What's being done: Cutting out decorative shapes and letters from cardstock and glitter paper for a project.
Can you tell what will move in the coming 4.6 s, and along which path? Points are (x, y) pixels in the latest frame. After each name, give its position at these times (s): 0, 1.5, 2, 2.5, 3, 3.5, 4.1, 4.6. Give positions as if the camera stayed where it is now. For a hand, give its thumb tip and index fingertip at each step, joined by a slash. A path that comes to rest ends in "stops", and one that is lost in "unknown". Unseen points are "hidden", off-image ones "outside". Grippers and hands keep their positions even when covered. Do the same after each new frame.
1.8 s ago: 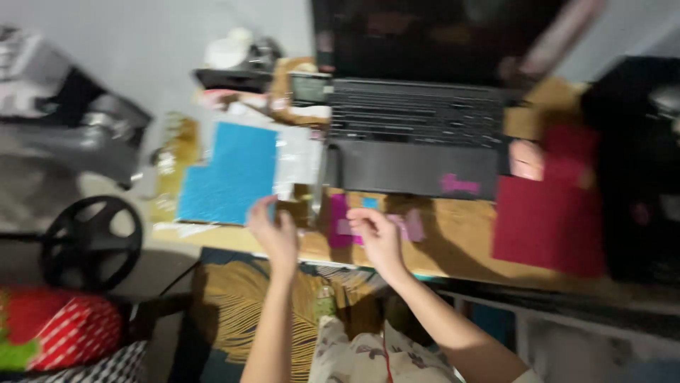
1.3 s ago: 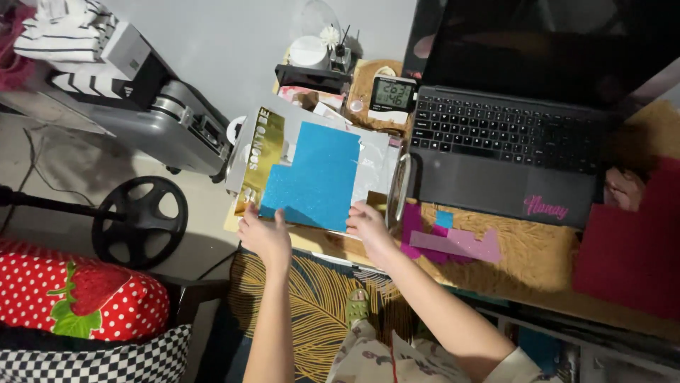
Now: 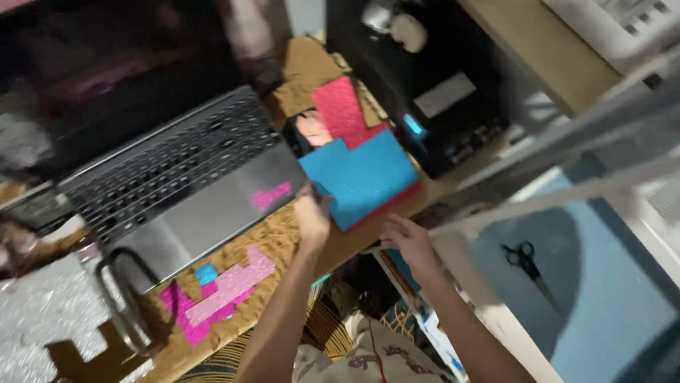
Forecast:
black-handled scissors: (529, 269) (227, 252) (177, 316) (178, 329) (180, 331) (118, 344) (208, 293) (209, 288)
gold foil sheet with Mr & Mrs cutouts: outside outside outside outside outside outside (67, 336) (97, 319)
left hand: (328, 197)/(315, 180) (229, 258)/(221, 249) (118, 358)/(83, 366) outside outside outside (133, 308)/(140, 301) (150, 302)/(153, 295)
right hand: (392, 228)/(393, 215) (249, 272)/(240, 254) (190, 341)/(178, 309) (191, 354)/(183, 332) (192, 357)/(182, 339) (114, 372)/(112, 350) (213, 328)/(205, 297) (219, 324)/(204, 293)

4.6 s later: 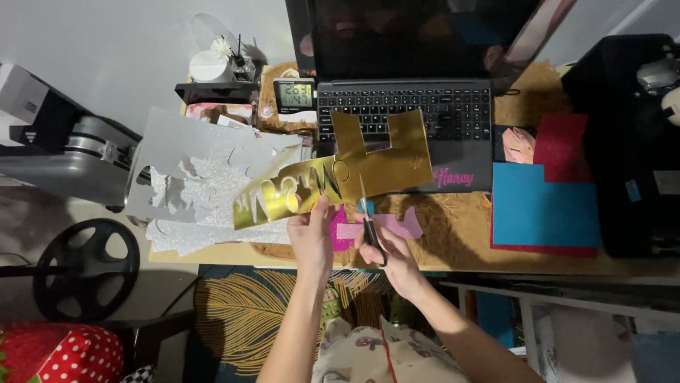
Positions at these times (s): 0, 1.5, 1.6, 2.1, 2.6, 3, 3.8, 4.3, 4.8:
black-handled scissors: (368, 217) (366, 220) (366, 220) (371, 219) (379, 219) (393, 220) (418, 201) (399, 198) (409, 210)
gold foil sheet with Mr & Mrs cutouts: (301, 187) (303, 196) (303, 196) (311, 196) (325, 195) (328, 175) (369, 217) (362, 200) (372, 214)
left hand: (322, 199)/(324, 195) (345, 198)/(339, 195) (346, 199)/(339, 195) (354, 202)/(350, 198) (363, 202)/(357, 194) (367, 199)/(358, 183) (373, 260)/(373, 238) (338, 201)/(317, 158) (355, 179)/(365, 165)
right hand: (366, 250)/(356, 218) (361, 253)/(368, 203) (360, 252)/(368, 204) (365, 249)/(372, 203) (375, 247)/(378, 205) (401, 246)/(383, 212) (404, 211)/(399, 202) (370, 222)/(378, 178) (393, 227)/(389, 178)

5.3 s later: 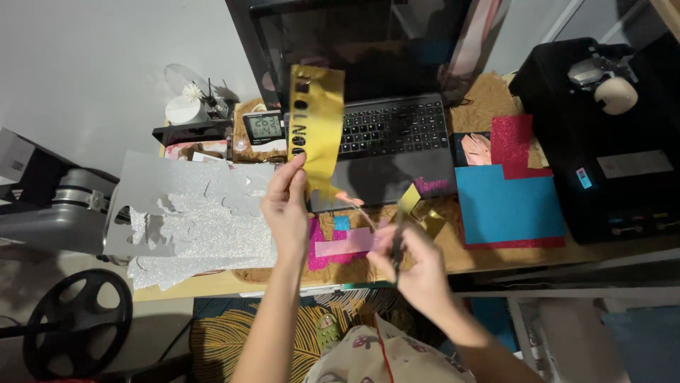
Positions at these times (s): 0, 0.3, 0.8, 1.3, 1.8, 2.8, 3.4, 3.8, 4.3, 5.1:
black-handled scissors: (398, 243) (399, 251) (373, 245) (377, 238) (377, 237) (377, 238) (383, 243) (388, 242) (383, 240) (379, 239)
gold foil sheet with Mr & Mrs cutouts: (319, 160) (364, 114) (405, 116) (415, 107) (395, 113) (391, 115) (440, 135) (455, 191) (454, 217) (445, 216)
left hand: (303, 174)/(303, 158) (300, 179)/(280, 171) (342, 198)/(333, 198) (356, 205)/(346, 202) (357, 205)/(348, 206) (357, 206)/(347, 204) (340, 195)/(315, 177) (347, 190)/(328, 149) (348, 193)/(335, 147) (361, 205)/(349, 148)
right hand: (373, 252)/(383, 236) (378, 260)/(389, 248) (355, 279)/(359, 259) (364, 265)/(362, 245) (366, 259)/(363, 246) (367, 259)/(367, 253) (375, 276)/(365, 241) (388, 272)/(369, 227) (374, 273)/(365, 229) (366, 263)/(363, 227)

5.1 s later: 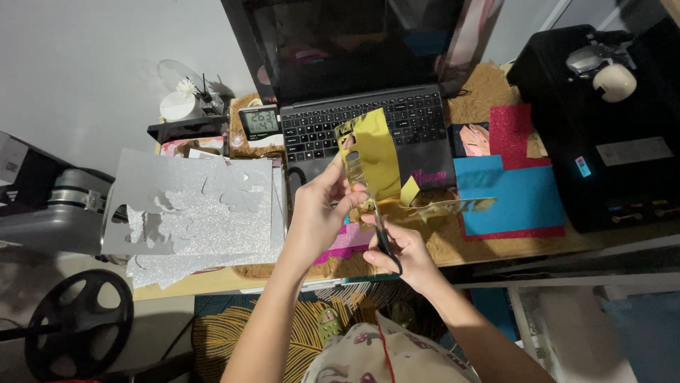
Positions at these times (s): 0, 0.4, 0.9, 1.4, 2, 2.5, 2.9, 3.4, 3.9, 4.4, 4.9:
black-handled scissors: (380, 232) (383, 230) (381, 232) (383, 231) (388, 225) (390, 221) (392, 214) (391, 208) (390, 225) (479, 205) (492, 214)
gold foil sheet with Mr & Mrs cutouts: (446, 207) (447, 211) (445, 212) (449, 217) (442, 216) (445, 219) (438, 219) (436, 231) (429, 231) (449, 213) (466, 222)
U-shaped gold foil piece: (412, 196) (412, 196) (412, 196) (412, 196) (412, 196) (412, 196) (412, 196) (412, 196) (412, 196) (483, 157) (519, 185)
narrow gold strip with SOON TO BE cutouts: hidden hidden hidden hidden hidden hidden hidden (380, 190) (327, 215) (364, 215) (436, 208)
left hand: (362, 197)/(350, 140) (366, 202)/(354, 148) (357, 190)/(339, 153) (361, 193)/(358, 167) (372, 201)/(373, 176) (378, 208)/(380, 182) (381, 213)/(383, 189) (373, 214)/(375, 195) (325, 219)/(321, 215) (360, 222)/(355, 213) (433, 222)/(433, 219)
right hand: (367, 256)/(364, 220) (368, 252)/(368, 221) (364, 254)/(364, 232) (366, 251)/(372, 245) (368, 243)/(372, 207) (370, 240)/(375, 204) (371, 235)/(374, 199) (379, 224)/(378, 200) (379, 242)/(398, 227) (454, 212)/(468, 212) (474, 212)/(481, 211)

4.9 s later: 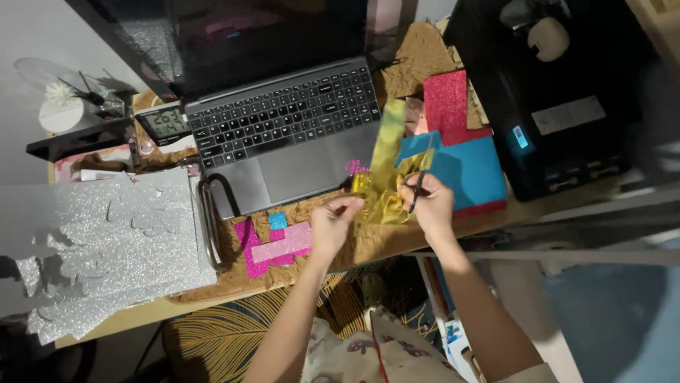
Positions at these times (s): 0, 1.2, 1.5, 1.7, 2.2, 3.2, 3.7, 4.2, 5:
black-handled scissors: (419, 185) (464, 186) (418, 199) (352, 209) (328, 222) (422, 188) (389, 208) (378, 229) (361, 229)
gold foil sheet with Mr & Mrs cutouts: (388, 202) (336, 228) (336, 228) (321, 225) (300, 225) (390, 169) (347, 219) (332, 228) (332, 241)
U-shaped gold foil piece: (412, 170) (427, 166) stops
narrow gold strip with SOON TO BE cutouts: (361, 188) (416, 158) (342, 168) (253, 193) (216, 225) (343, 202) stops
left hand: (360, 204)/(361, 200) (405, 183)/(399, 179) (320, 186)/(315, 187) (252, 202)/(252, 205) (244, 223)/(246, 217) (336, 214)/(340, 212) (332, 200)/(346, 178) (300, 207)/(309, 178) (305, 209)/(313, 184)
right hand: (401, 186)/(408, 183) (447, 194)/(456, 189) (404, 211)/(411, 206) (348, 224)/(352, 214) (324, 237)/(323, 225) (402, 205)/(402, 185) (377, 233)/(368, 210) (377, 256)/(376, 235) (361, 263)/(349, 239)

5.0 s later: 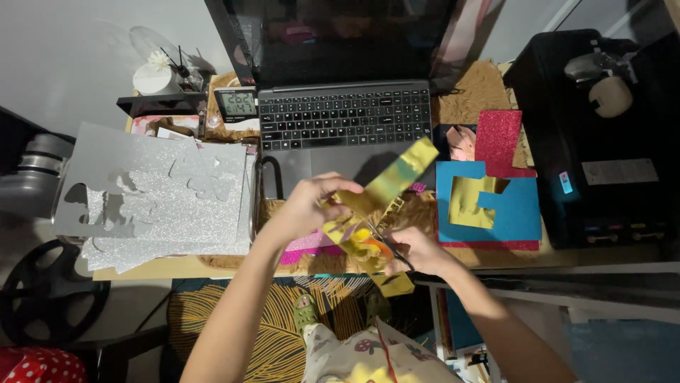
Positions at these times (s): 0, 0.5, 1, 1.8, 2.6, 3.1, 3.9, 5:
black-handled scissors: (389, 245) (389, 244) (385, 249) (505, 276) (408, 250) (418, 248) (411, 195) (391, 196)
gold foil sheet with Mr & Mrs cutouts: (367, 245) (368, 244) (379, 269) (493, 268) (410, 238) (391, 237) stops
plain gold foil strip: hidden hidden (413, 202) (449, 224) (479, 227) stops
pink glitter Nanay word cutout: (415, 187) (415, 187) (415, 187) (415, 187) (415, 187) (415, 187) (392, 196) (331, 188)
left hand: (348, 209)/(362, 188) (351, 217)/(363, 193) (362, 232)/(377, 209) (432, 215)/(443, 213) (378, 230)/(372, 218) (364, 238)/(359, 225) (387, 243)/(393, 233) (282, 199)/(276, 184)
right hand: (382, 276)/(374, 251) (383, 271)/(384, 262) (381, 277)/(392, 264) (475, 280)/(478, 282) (393, 245)/(394, 252) (401, 252)/(411, 250) (404, 210)/(408, 202) (374, 212)/(381, 206)

